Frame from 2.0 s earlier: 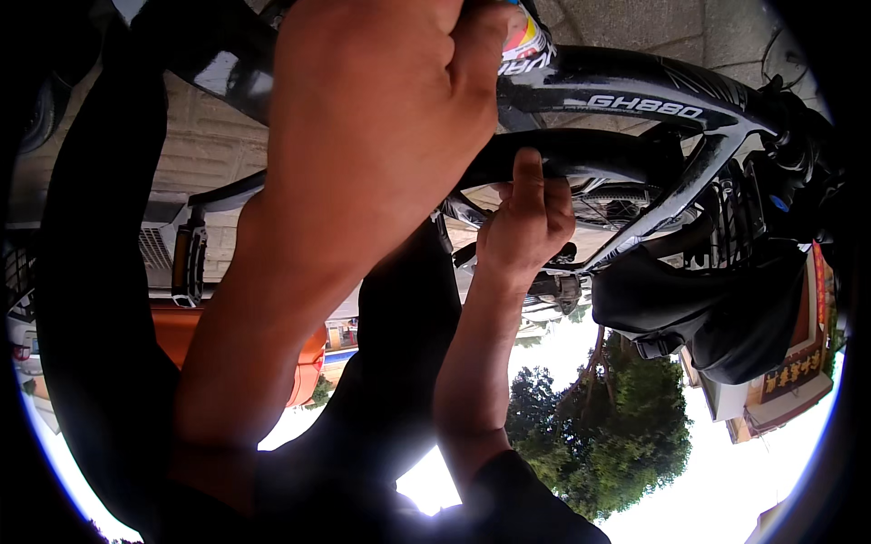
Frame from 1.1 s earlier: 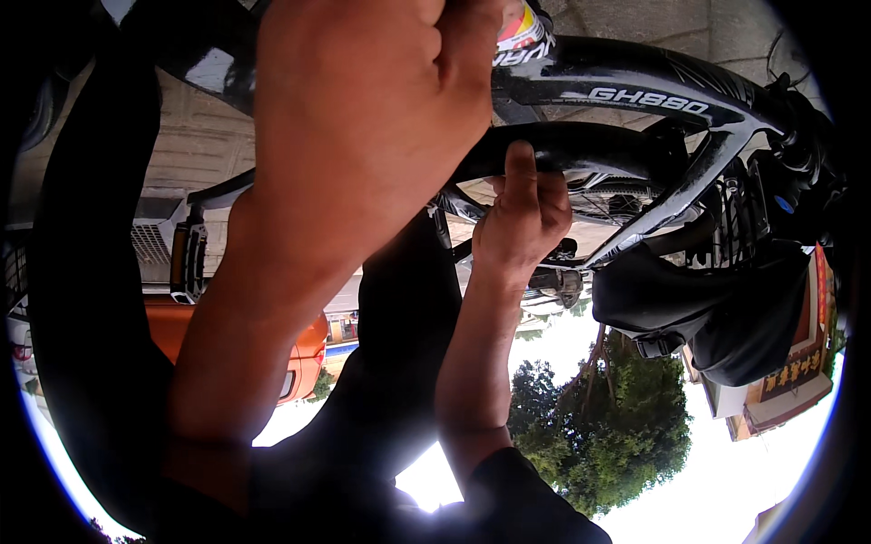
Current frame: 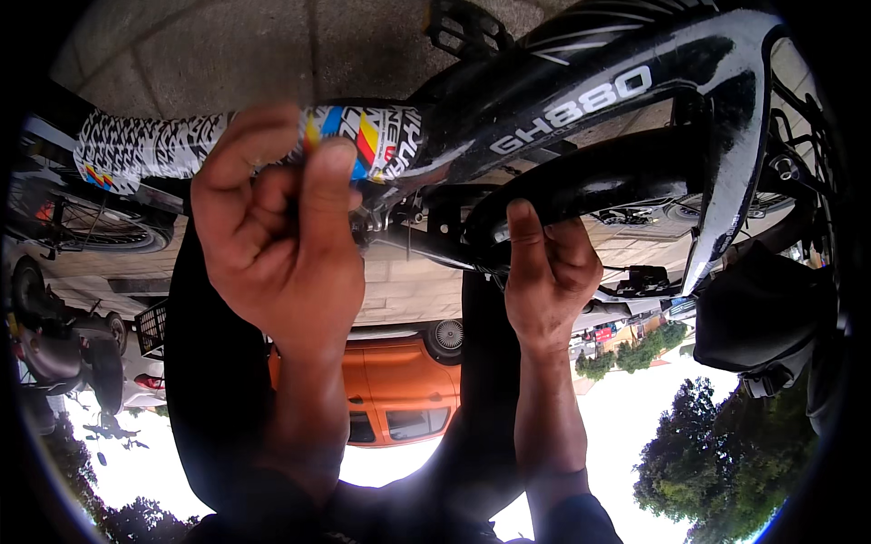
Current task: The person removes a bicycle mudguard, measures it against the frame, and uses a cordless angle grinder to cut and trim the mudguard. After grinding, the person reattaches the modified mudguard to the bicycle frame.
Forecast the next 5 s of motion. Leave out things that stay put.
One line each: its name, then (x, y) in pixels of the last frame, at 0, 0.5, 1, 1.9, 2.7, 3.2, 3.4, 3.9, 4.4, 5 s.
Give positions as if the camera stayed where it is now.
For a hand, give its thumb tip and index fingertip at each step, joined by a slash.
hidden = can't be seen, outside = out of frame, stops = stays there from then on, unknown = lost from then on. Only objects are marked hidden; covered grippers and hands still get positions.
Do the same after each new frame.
black curved bicycle mudguard: (653, 166) (633, 171) (643, 144) (627, 125) (593, 96) (637, 37) (636, 56) (630, 68) (617, 83) (630, 95)
left hand: (333, 158)/(281, 131) (347, 163)/(290, 143) (321, 138)/(269, 126) (428, 392)/(412, 380) (470, 364)/(466, 347) (504, 386)/(514, 383) stops
right hand: (519, 209)/(518, 216) (526, 210)/(520, 198) (519, 221)/(508, 219) (471, 311)/(488, 300) (469, 215)/(493, 189) (446, 170)/(450, 153) (449, 181)/(445, 163) (456, 178)/(449, 167) (460, 177)/(458, 170) (460, 203)/(463, 196)

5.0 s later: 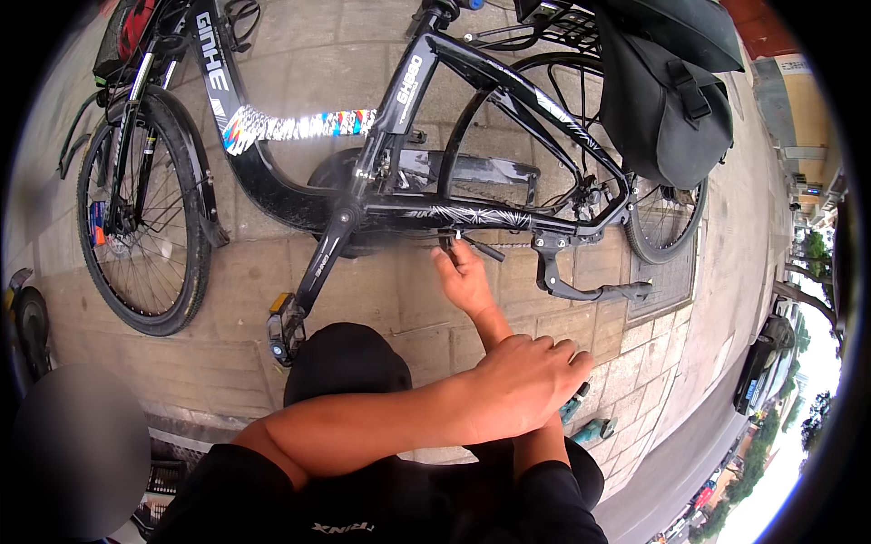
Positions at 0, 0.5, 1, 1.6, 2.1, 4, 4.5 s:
black curved bicycle mudguard: (471, 109) (437, 120) (482, 131) (502, 261) (499, 256) (505, 271) (500, 265)
left hand: (552, 390)/(566, 368) (565, 389)/(573, 369) (553, 382)/(565, 364) (519, 369)/(493, 354) (523, 332)/(509, 345) (528, 385)/(535, 378) (529, 390)/(533, 386)
right hand: (437, 249)/(440, 251) (430, 235)/(426, 234) (460, 285)/(458, 277) (547, 380)/(539, 362) (522, 319)/(515, 328) (506, 306)/(493, 327) (498, 310)/(489, 335)

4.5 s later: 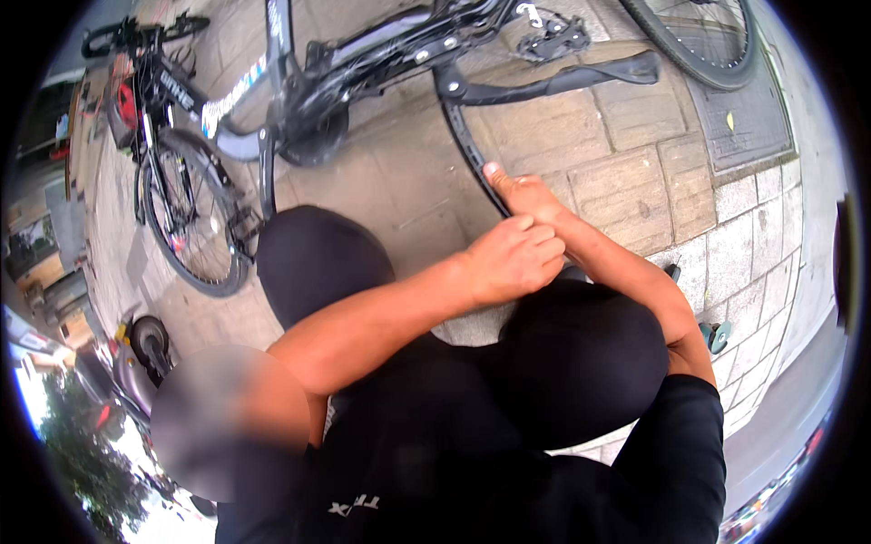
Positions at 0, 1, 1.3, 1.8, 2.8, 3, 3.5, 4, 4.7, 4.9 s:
black curved bicycle mudguard: (452, 116) (465, 119) (467, 123) (463, 124) (497, 122) (496, 121) (489, 87) (480, 83) (501, 125) (494, 91)
left hand: (544, 268)/(547, 263) (508, 195)/(501, 172) (500, 212)/(503, 206) (493, 215)/(496, 207) (524, 134)/(507, 166) (525, 139)/(504, 164) (517, 195)/(528, 174) (512, 185)/(522, 179) (528, 206)/(529, 198) (531, 189)/(531, 182)
right hand: (485, 171)/(500, 209) (486, 139)/(479, 173) (483, 140)/(480, 174) (481, 141)/(479, 176) (529, 160)/(536, 195) (514, 134)/(512, 169) (504, 120)/(495, 154) (497, 121)/(498, 153) (509, 139)/(510, 170) (514, 125)/(513, 153)

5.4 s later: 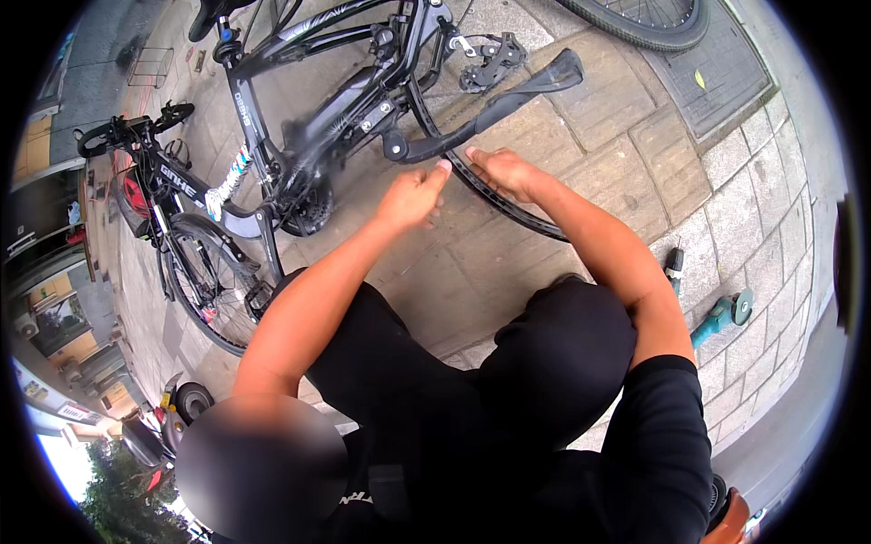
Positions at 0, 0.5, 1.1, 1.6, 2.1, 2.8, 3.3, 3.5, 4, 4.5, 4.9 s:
black curved bicycle mudguard: (449, 155) (448, 164) (475, 166) (478, 163) (497, 159) (483, 127) (479, 134) (478, 132) (491, 125) stops
left hand: (451, 165)/(442, 187) (428, 133)/(452, 145) (465, 121)/(482, 129) (459, 128)/(474, 135) (495, 142)/(506, 142) (484, 116)/(492, 135) (477, 117)/(492, 127) (477, 115)/(488, 131) (491, 120)/(502, 117) (474, 96)/(489, 109) (476, 98)/(488, 109)
right hand: (466, 149)/(471, 177) (469, 167)/(484, 197) (456, 182)/(479, 168) (466, 184)/(484, 175) (490, 184)/(516, 177) (484, 157)/(495, 149) (483, 166)/(496, 159) (473, 165)/(488, 159) (478, 138)/(506, 138) (481, 136)/(509, 132) (489, 145)/(513, 143)

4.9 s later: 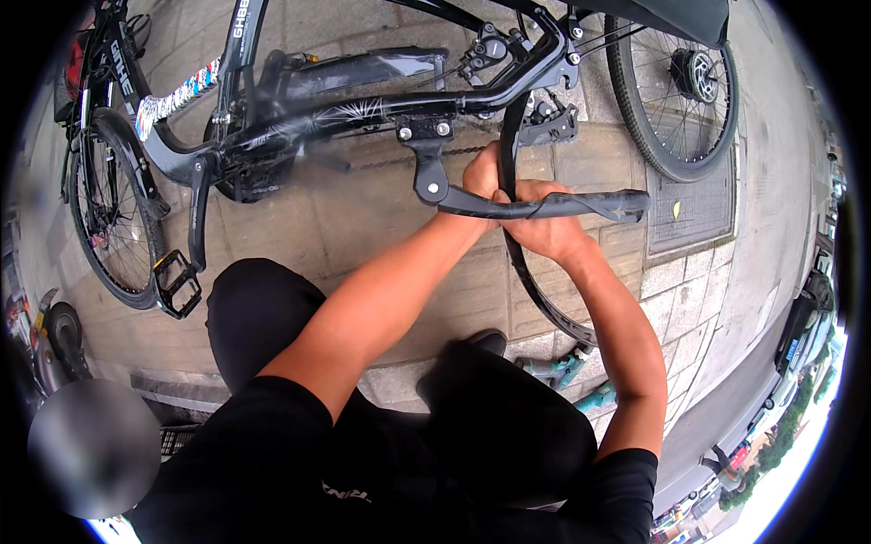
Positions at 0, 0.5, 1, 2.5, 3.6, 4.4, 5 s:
black curved bicycle mudguard: (506, 174) (508, 179) (525, 171) (544, 164) (514, 210) (483, 183) (464, 183)
left hand: (501, 140)/(507, 158) (527, 166)/(513, 164) (520, 172)/(532, 179) (539, 148)/(545, 160) (510, 170)/(519, 188) (482, 161)/(492, 183) (463, 144)/(464, 164)
right hand: (496, 199)/(516, 206) (493, 208)/(513, 213) (516, 196)/(527, 195) (541, 204)/(543, 190) (512, 247)/(536, 250) (483, 238)/(504, 242) (473, 240)/(492, 234)

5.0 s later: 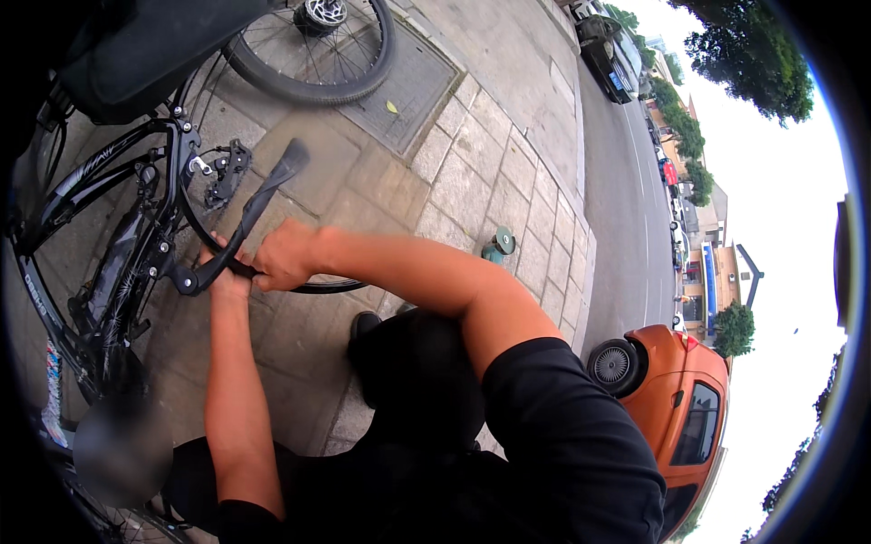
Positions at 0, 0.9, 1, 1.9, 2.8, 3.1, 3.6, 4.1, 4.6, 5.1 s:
black curved bicycle mudguard: (229, 260) (262, 258) (265, 253) (259, 251) (260, 260) (257, 259) (254, 267) stops
left hand: (209, 237)/(221, 248) (241, 234)/(252, 238) (245, 231)/(257, 231) (240, 248)/(248, 254) (238, 244)/(251, 253) (236, 245)/(253, 247) (227, 250)/(242, 252) (242, 256)/(257, 262) (253, 260)/(261, 264) (249, 268)/(259, 272)
right hand: (263, 285)/(273, 268) (259, 277)/(278, 260) (259, 268)/(279, 254) (250, 282)/(269, 261) (268, 282)/(286, 267) (267, 284)/(287, 269) (261, 287)/(277, 269) (286, 299)/(303, 283) (280, 298)/(297, 279) (276, 299)/(297, 279)

